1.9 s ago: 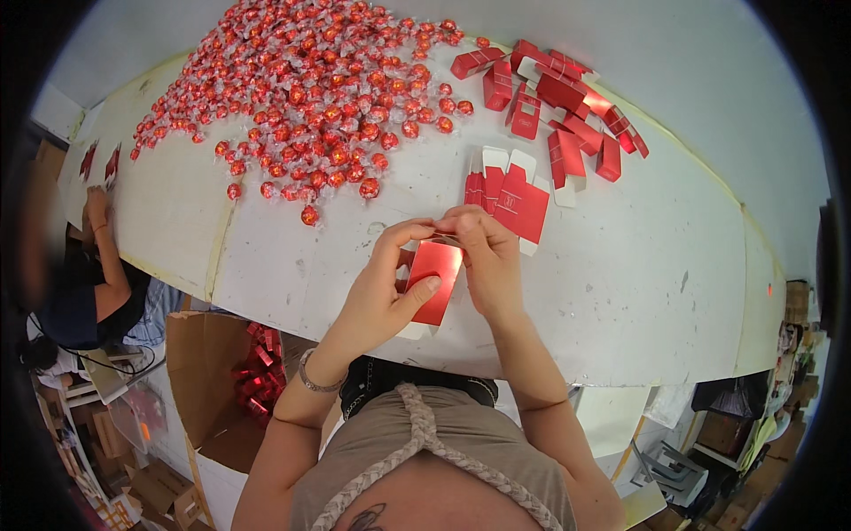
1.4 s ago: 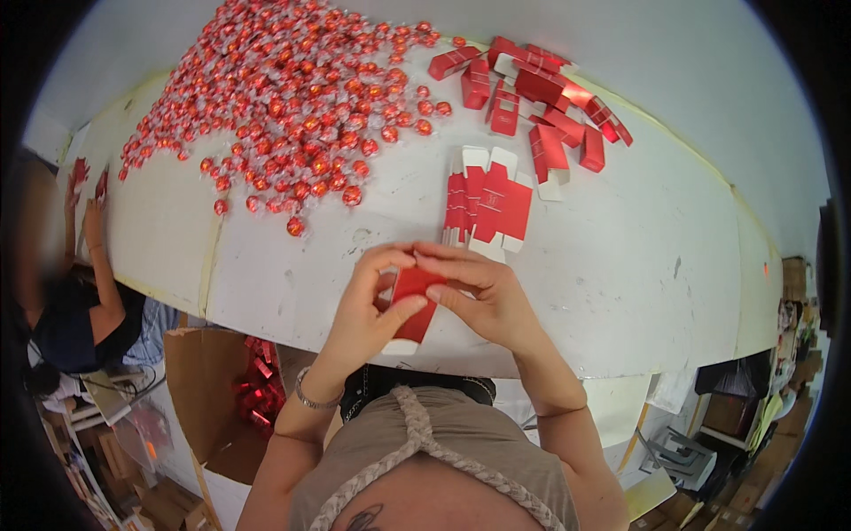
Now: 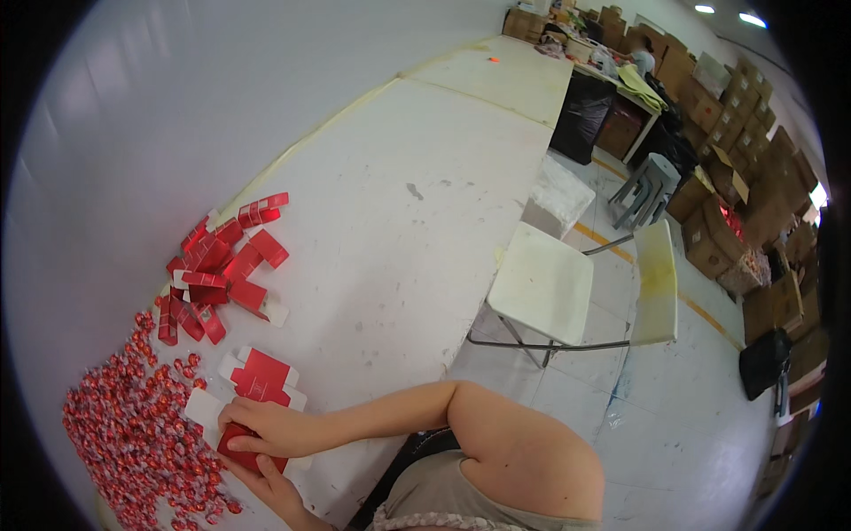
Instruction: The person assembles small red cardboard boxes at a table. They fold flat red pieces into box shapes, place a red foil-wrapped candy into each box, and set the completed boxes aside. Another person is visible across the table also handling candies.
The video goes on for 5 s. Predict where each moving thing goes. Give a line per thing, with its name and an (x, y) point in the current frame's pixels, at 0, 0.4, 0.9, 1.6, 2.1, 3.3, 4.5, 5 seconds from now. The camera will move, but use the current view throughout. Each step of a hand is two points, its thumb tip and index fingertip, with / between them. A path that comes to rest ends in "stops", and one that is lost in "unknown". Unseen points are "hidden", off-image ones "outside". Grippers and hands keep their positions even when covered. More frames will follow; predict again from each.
small red cardboard box: (247, 445) (277, 466) (278, 479) (332, 485) (332, 485) (332, 485) hidden hidden
small red cardboard box: (263, 378) (263, 378) (263, 378) (253, 377) (215, 467) (232, 515) (168, 317) (176, 284)
small red cardboard box: hidden hidden hidden hidden (257, 379) (257, 379) (257, 379) (265, 460)
left hand: (253, 456)/(215, 446) (275, 464)/(241, 450) (273, 474)/(236, 466) (284, 429)/(240, 423) (220, 450)/(213, 433) (286, 479)/(248, 469) (274, 492)/(230, 497) (235, 465)/(228, 446)
right hand: (236, 453)/(228, 431) (237, 446)/(238, 438) (262, 464)/(256, 461) (275, 366)/(279, 347) (265, 443)/(255, 437) (246, 459)/(242, 457) (266, 373)/(244, 317) (289, 458)/(285, 449)

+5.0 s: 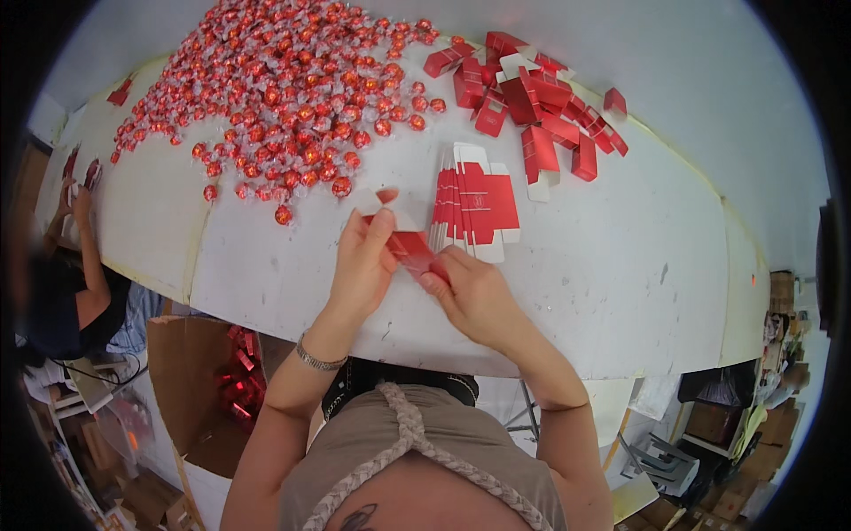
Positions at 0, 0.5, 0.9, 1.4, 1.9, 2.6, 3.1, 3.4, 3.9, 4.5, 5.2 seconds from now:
small red cardboard box: (412, 251) (366, 265) (380, 268) (395, 335) (393, 351) (382, 308) (530, 75) hidden hidden hidden hidden
small red cardboard box: (488, 203) (488, 203) (488, 203) (488, 203) (488, 203) (488, 203) (488, 203) (492, 200) (411, 233) (388, 243) (367, 253)
left hand: (381, 214)/(392, 193) (357, 228)/(351, 178) (382, 263)/(364, 209) (407, 353)/(380, 283) (401, 372)/(395, 326) (394, 316)/(368, 249) (362, 260)/(340, 214) (421, 238)/(415, 198) (385, 192)/(402, 180) (380, 228)/(369, 172) (367, 246)/(357, 184)
right hand: (430, 280)/(435, 269) (358, 299)/(369, 235) (374, 249)/(391, 213) (395, 291)/(389, 305) (406, 305)/(379, 314) (388, 263)/(378, 250) (510, 185)/(533, 165) (508, 208)/(520, 206) (440, 254)/(437, 231) (385, 276)/(413, 211) (378, 313)/(369, 253)

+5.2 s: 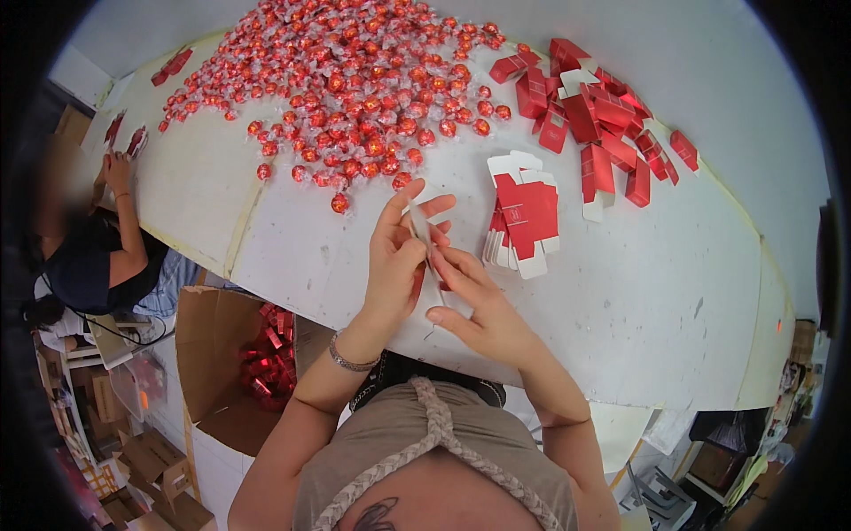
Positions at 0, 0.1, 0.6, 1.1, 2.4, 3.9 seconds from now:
small red cardboard box: (429, 255) (432, 264) (453, 276) (454, 284) (484, 280) hidden
small red cardboard box: (528, 212) (528, 212) (528, 212) (528, 212) (528, 212) (463, 250)
left hand: (426, 247)/(422, 183) (430, 251)/(421, 179) (433, 256)/(432, 186) (459, 293)/(455, 235) (447, 273)/(445, 240) (469, 253)/(450, 187)
right hand: (429, 314)/(428, 254) (430, 323)/(434, 251) (447, 299)/(458, 244) (468, 260)/(476, 238) (508, 248)/(503, 238) (454, 250)/(494, 192)

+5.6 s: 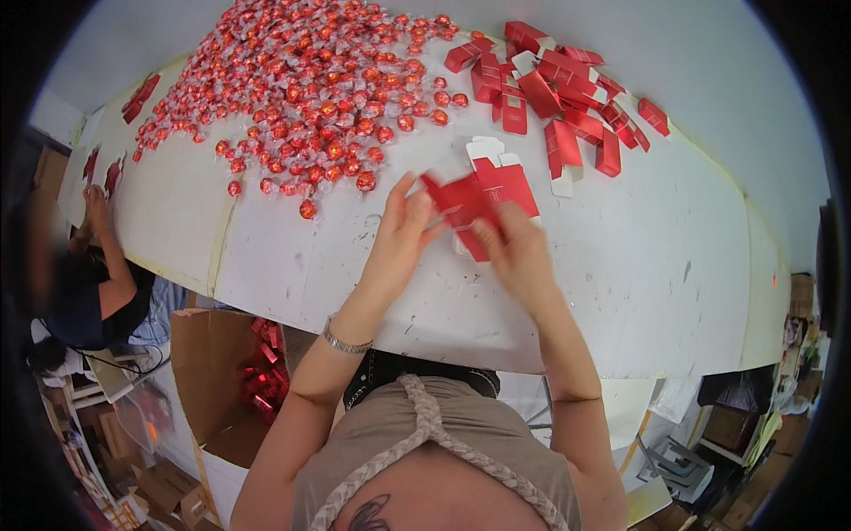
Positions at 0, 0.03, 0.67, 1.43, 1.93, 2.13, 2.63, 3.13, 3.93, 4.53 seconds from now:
small red cardboard box: (464, 210) (446, 214) (419, 249) (415, 285) (414, 292) (408, 302) (540, 66) hidden hidden hidden
small red cardboard box: (509, 190) (509, 190) (509, 190) (509, 190) (509, 190) (509, 190) (500, 198) (489, 206) (422, 232) (398, 243)
left hand: (421, 195)/(426, 175) (417, 192)/(426, 174) (403, 219)/(407, 182) (420, 280)/(409, 239) (421, 292)/(410, 235) (412, 298)/(406, 251) (384, 237)/(373, 198) (425, 224)/(422, 194) (394, 207)/(387, 169) (384, 218)/(382, 167)
right hand: (476, 231)/(482, 206) (469, 238)/(472, 209) (405, 274)/(425, 208) (425, 234)/(422, 235) (432, 254)/(419, 241) (430, 274)/(415, 255) (504, 207)/(532, 181) (510, 206)/(533, 190) (413, 261)/(427, 213) (388, 253)/(423, 183)

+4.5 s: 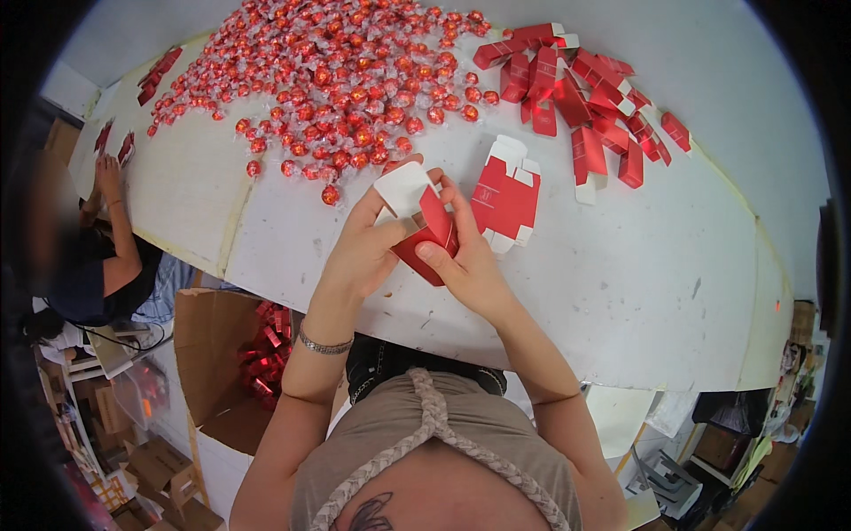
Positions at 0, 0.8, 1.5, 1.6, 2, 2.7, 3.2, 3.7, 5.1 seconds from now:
small red cardboard box: (424, 236) (434, 269) (588, 83) (588, 83) hidden hidden hidden hidden hidden
small red cardboard box: (505, 199) (505, 199) (497, 201) (508, 198) (467, 234) (425, 254) (435, 255) (437, 288) (520, 125)
left hand: (414, 210)/(414, 158) (434, 274)/(425, 225) (400, 231)/(375, 187) (422, 239)/(405, 198) (441, 201)/(440, 174) (415, 233)/(403, 156) (431, 259)/(418, 204) (443, 287)/(431, 243) (433, 223)/(427, 191)
right hand: (415, 246)/(453, 178) (448, 234)/(443, 217) (519, 193)/(563, 167) (521, 202)/(543, 190) (502, 243)/(508, 229) (401, 282)/(438, 196) (435, 238)/(443, 211) (452, 227)/(447, 223) (513, 208)/(532, 196)

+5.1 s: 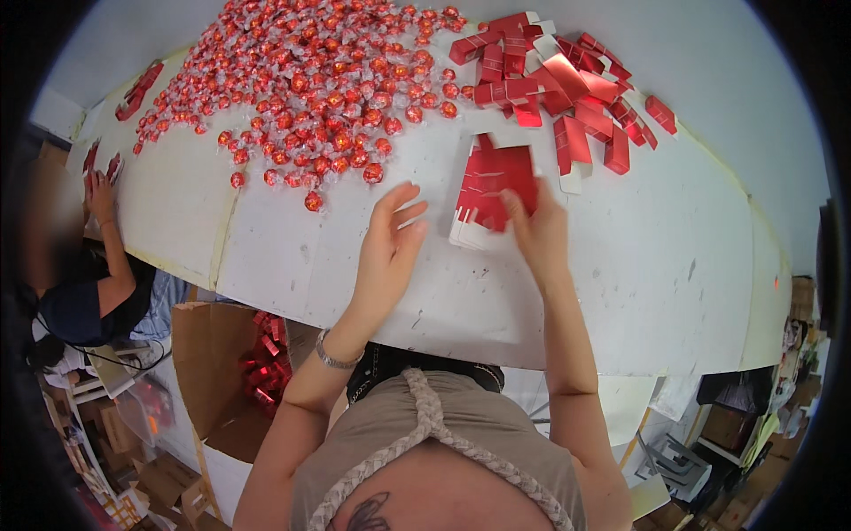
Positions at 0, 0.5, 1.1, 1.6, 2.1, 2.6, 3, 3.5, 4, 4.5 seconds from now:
small red cardboard box: (504, 179) (415, 222) (428, 237) (419, 275) (410, 293) (580, 89) stops
small red cardboard box: hidden (503, 192) (503, 192) (503, 192) (503, 192) (503, 192) (440, 235) (427, 245) (423, 275) (407, 289)
left hand: (419, 221)/(411, 190) (390, 193)/(399, 174) (428, 252)/(396, 188) (426, 277)/(409, 228) (421, 288)/(398, 235) (414, 232)/(400, 189) (425, 203)/(425, 182) (421, 245)/(382, 178) (421, 272)/(408, 238) (417, 282)/(387, 234)
right hand: (499, 202)/(518, 189) (434, 254)/(429, 230) (418, 235)/(452, 180) (429, 224)/(430, 219) (436, 278)/(421, 254) (536, 204)/(557, 177) (440, 272)/(457, 205) (424, 247)/(449, 192) (425, 257)/(418, 232) (421, 244)/(413, 231)

